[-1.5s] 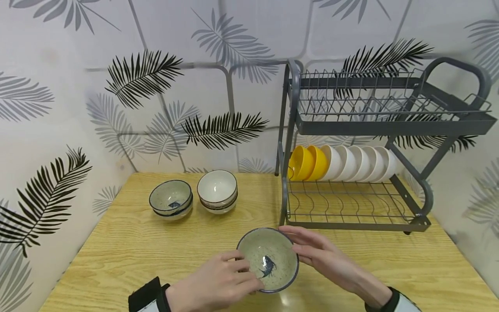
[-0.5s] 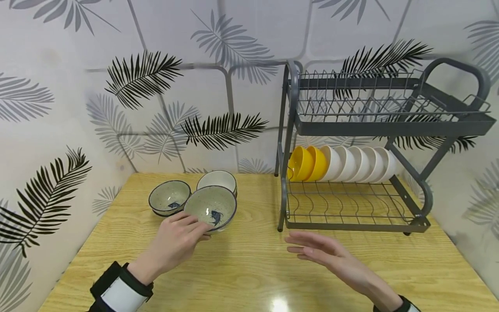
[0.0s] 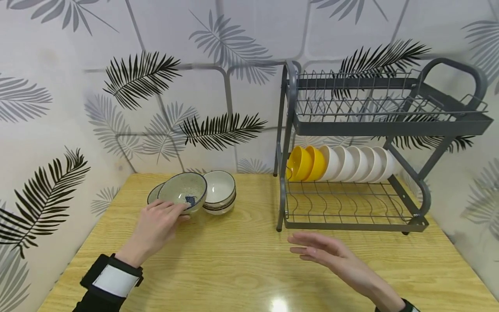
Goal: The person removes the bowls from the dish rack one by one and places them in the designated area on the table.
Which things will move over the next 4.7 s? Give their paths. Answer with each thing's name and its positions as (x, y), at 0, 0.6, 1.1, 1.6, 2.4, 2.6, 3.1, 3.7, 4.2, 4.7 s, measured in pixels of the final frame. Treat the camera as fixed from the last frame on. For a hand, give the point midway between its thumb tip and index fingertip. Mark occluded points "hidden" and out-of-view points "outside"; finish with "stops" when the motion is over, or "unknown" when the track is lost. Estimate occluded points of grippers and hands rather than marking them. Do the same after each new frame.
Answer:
gray-green ceramic bowl with blue motif: (183, 192) (167, 187) (169, 188) (167, 190) stops
left hand: (194, 207) (183, 198) (184, 197) (184, 198) (187, 197) (188, 196) (193, 193) (207, 196) (225, 201) (240, 206)
right hand: (298, 234) (300, 236) (301, 236) (300, 236) (302, 236) (304, 235) (309, 230) (314, 219) (312, 205) (306, 187)

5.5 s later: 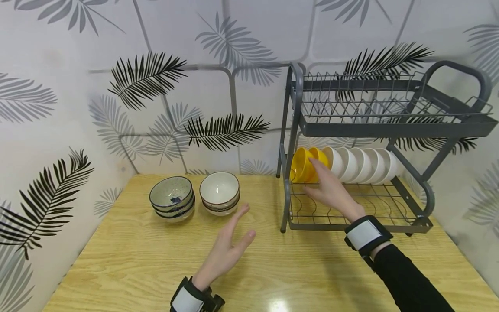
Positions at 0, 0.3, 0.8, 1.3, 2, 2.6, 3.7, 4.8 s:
right hand: (302, 171) (300, 167) (296, 163) (292, 161) (291, 166) (288, 165) (293, 159) (293, 159)

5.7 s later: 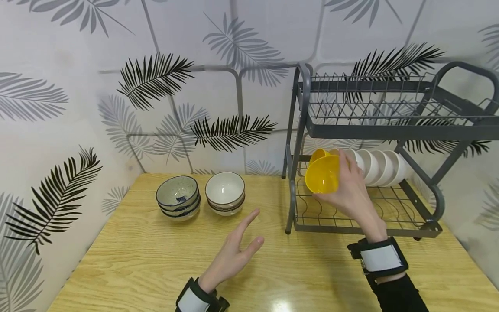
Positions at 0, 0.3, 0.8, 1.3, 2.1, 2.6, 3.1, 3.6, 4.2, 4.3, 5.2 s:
yellow bowl: (324, 175) (327, 189) (300, 218) (284, 239) (265, 239) (228, 236) (197, 243) (173, 243) stops
left hand: (262, 217) (263, 218) (272, 229) (282, 256) (268, 260) (238, 254) (213, 251) (194, 248) (196, 246) (202, 242) (245, 228)
right hand: (322, 170) (324, 182) (298, 207) (280, 224) (279, 225) (281, 224) (281, 224) (280, 224) (284, 221) (286, 218) (311, 179)

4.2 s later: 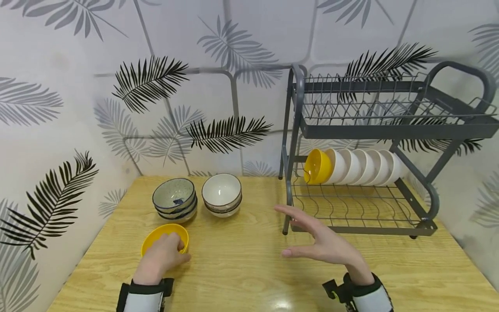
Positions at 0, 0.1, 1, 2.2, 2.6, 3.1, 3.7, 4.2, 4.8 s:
left hand: (193, 248) (199, 244) (241, 229) (250, 228) (249, 228) unknown
right hand: (279, 222) (282, 218) (306, 180) (303, 165) (301, 164) (301, 165) (301, 166) (301, 165) (303, 160)

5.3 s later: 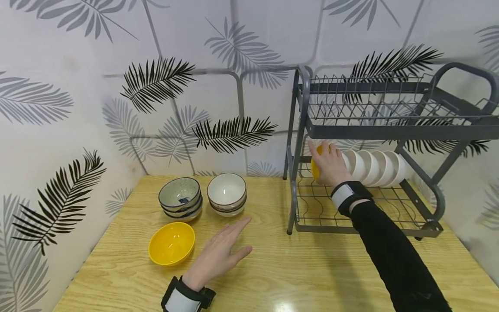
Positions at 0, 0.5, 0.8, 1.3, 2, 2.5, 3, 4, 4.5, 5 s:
yellow bowl: (321, 162) (316, 161) (318, 160) (321, 163) (328, 189) (310, 218) (302, 233) (288, 236) (261, 227) (236, 221)
left hand: (252, 226) (253, 226) (253, 225) (256, 225) (265, 226) (281, 227) (293, 248) (279, 256) (261, 247) (242, 240)
right hand: (309, 161) (309, 159) (313, 158) (320, 159) (325, 180) (309, 205) (301, 218) (295, 221) (296, 218) (298, 215)

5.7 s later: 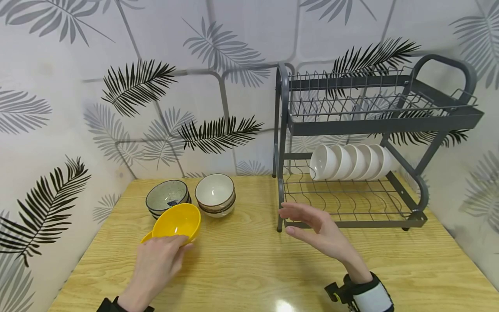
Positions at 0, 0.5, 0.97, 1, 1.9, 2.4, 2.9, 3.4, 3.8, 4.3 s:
yellow bowl: (177, 225) (163, 231) (160, 237) (160, 237) (158, 242) stops
left hand: (194, 240) (183, 244) (181, 246) (181, 246) (179, 250) (179, 250) (189, 232) (214, 235) (228, 237) (229, 237)
right hand: (284, 212) (284, 212) (284, 211) (284, 211) (285, 211) (285, 211) (292, 206) (305, 195) (312, 183) (317, 166)

